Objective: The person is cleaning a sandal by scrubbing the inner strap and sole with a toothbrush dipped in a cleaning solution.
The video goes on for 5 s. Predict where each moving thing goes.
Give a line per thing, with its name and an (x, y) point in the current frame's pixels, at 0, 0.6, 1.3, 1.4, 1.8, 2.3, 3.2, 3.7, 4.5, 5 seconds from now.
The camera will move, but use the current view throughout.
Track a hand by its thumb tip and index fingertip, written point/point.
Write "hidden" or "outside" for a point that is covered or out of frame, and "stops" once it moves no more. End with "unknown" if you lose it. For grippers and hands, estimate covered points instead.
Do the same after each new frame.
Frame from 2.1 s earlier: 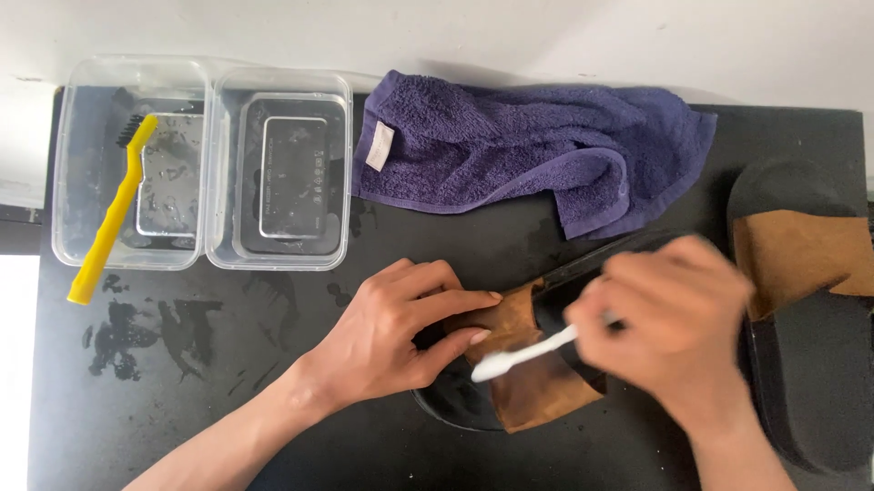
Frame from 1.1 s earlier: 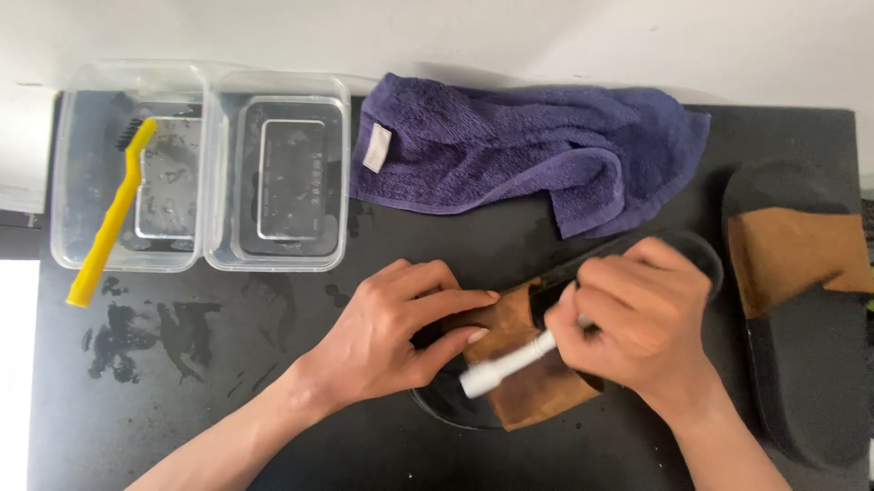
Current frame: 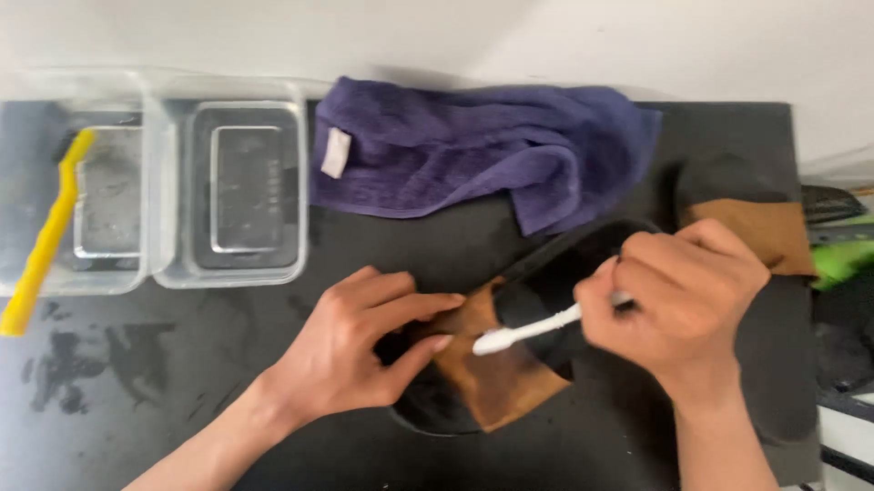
white toothbrush: (565, 318) (510, 381) (565, 319) (514, 358) (530, 350) (503, 363) (538, 324) (564, 324) (557, 331) (557, 345)
right hand: (628, 260)/(641, 311) (533, 307)/(559, 352) (611, 258)/(609, 299) (547, 292)/(547, 330) (562, 281)/(567, 325) (539, 287)/(559, 341) (576, 267)/(569, 306) (613, 254)/(620, 311) (589, 268)/(585, 315) (588, 279)/(579, 321)

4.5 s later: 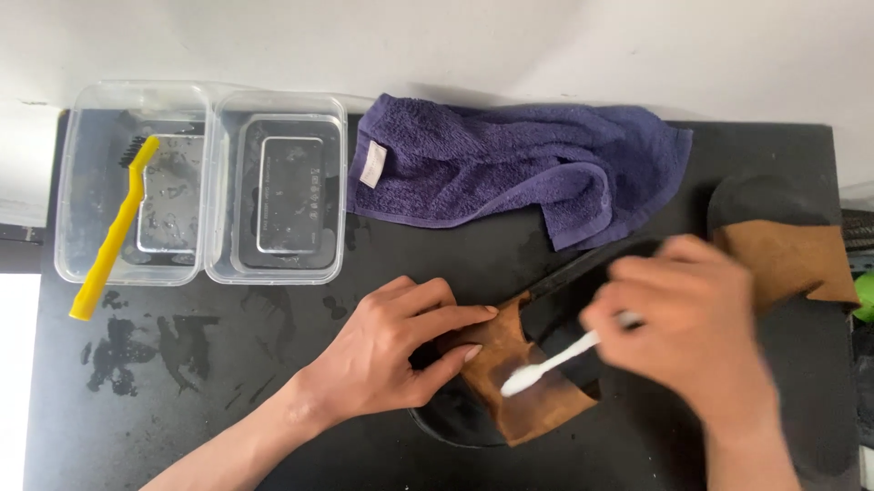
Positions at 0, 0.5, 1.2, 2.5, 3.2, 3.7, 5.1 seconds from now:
white toothbrush: (582, 344) (582, 358) (592, 355) (586, 347) (566, 357) (589, 335) (523, 357)
right hand: (616, 283)/(611, 330) (615, 294)/(604, 335) (625, 287)/(640, 340) (626, 281)/(635, 331) (601, 290)/(596, 335) (643, 266)/(658, 324) (556, 295)/(577, 345)

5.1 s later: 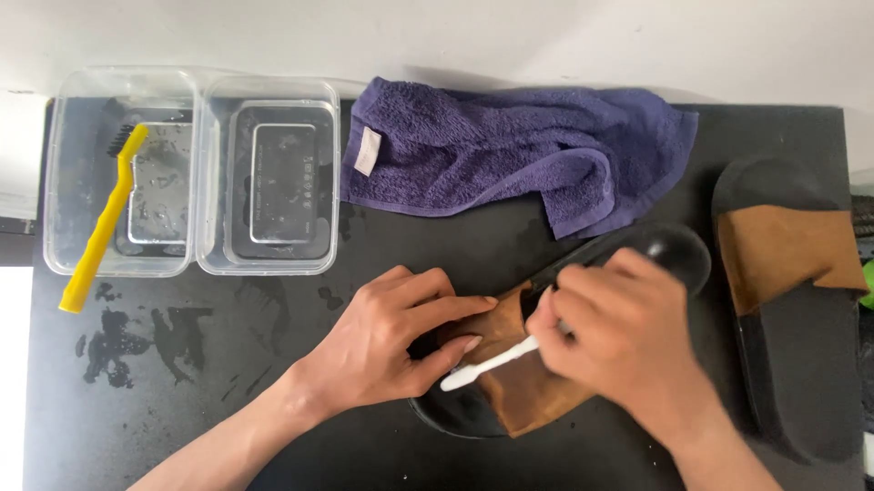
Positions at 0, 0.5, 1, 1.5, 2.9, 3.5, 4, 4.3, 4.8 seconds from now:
white toothbrush: (522, 346) (569, 326) (585, 320) (615, 311) (567, 345) (542, 371) (575, 345) (539, 373) (566, 347)
right hand: (555, 283)/(577, 333) (616, 273)/(609, 314) (636, 260)/(628, 308) (663, 245)/(668, 295) (598, 276)/(598, 318) (566, 295)/(574, 341) (608, 269)/(620, 323) (566, 298)/(578, 349) (600, 270)/(616, 325)

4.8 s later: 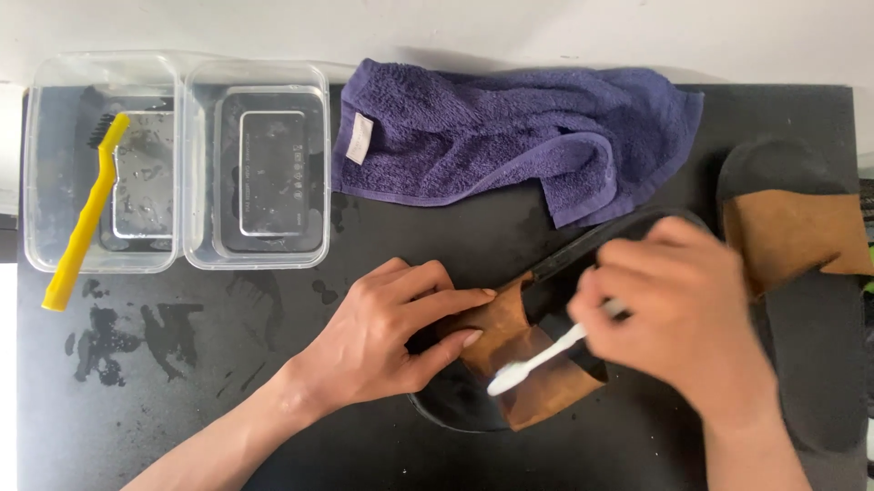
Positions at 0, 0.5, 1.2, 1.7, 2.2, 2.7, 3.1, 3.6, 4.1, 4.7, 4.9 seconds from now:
white toothbrush: (567, 338) (587, 331) (578, 329) (560, 347) (520, 365) (549, 329) (558, 321) (583, 321) (565, 358) (549, 333) (550, 358)
right hand: (601, 260)/(617, 315) (626, 250)/(651, 309) (615, 254)/(627, 302) (589, 267)/(587, 321) (550, 288)/(582, 342) (587, 261)/(607, 314) (607, 257)/(608, 309) (648, 247)/(659, 308) (596, 277)/(630, 327) (594, 273)/(627, 325) (577, 280)/(614, 336)

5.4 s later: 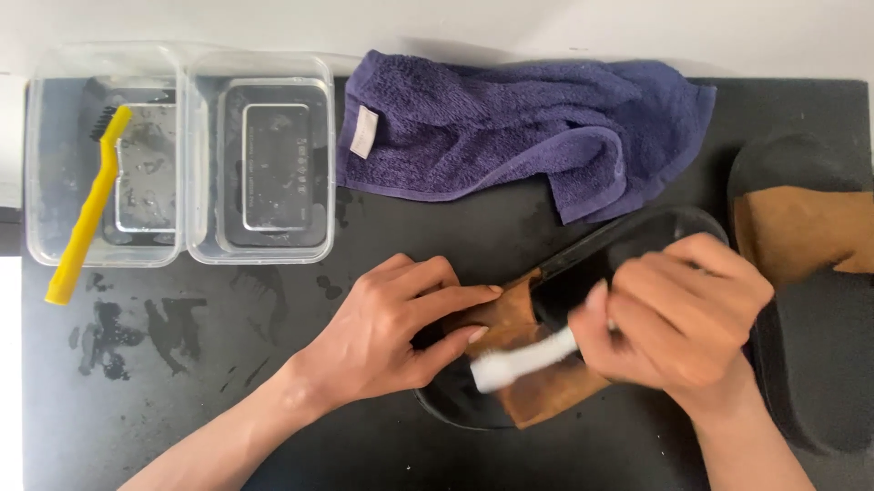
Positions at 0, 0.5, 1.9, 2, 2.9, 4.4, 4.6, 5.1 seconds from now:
white toothbrush: (560, 344) (556, 334) (679, 285) (663, 294) (470, 231) (568, 315) (592, 329) (585, 322)
left hand: (481, 327)/(494, 291) (484, 329)/(497, 294) (479, 338)/(504, 289) (476, 361)/(518, 311) (592, 473)/(576, 476) (443, 370)/(476, 325) (440, 367)/(478, 329) (448, 364)/(477, 336)
right hand: (605, 278)/(637, 334) (586, 256)/(616, 309) (818, 223)/(757, 276) (745, 248)/(688, 275) (522, 276)/(509, 282) (577, 282)/(593, 310) (602, 277)/(617, 314) (609, 252)/(628, 309)

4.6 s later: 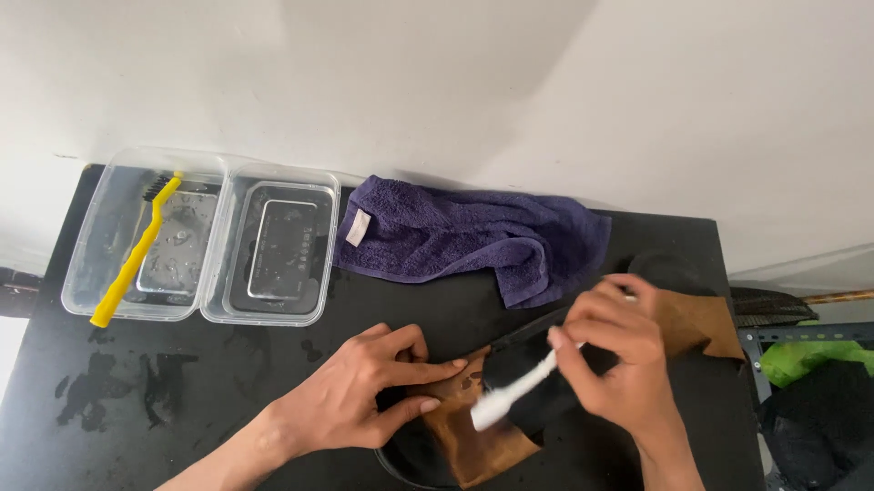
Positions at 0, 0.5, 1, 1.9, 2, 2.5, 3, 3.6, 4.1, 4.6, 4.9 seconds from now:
white toothbrush: (544, 368) (539, 363) (538, 354) (516, 374) (549, 349) (565, 365) (517, 370) (574, 356) (563, 383) (546, 351) (522, 430)
left hand: (434, 399)/(463, 371) (443, 393)/(464, 373) (439, 377)/(467, 364) (446, 385)/(470, 380) (444, 382)/(471, 370) (444, 384)/(478, 369) (446, 383)/(481, 370) stops
right hand: (549, 331)/(559, 358) (552, 314)/(566, 354) (566, 310)/(572, 354) (546, 319)/(568, 367) (594, 298)/(592, 340) (592, 310)/(586, 339) (544, 312)/(551, 352) (611, 303)/(606, 340) (574, 321)/(581, 358) (594, 300)/(591, 348) (531, 351)/(552, 393)

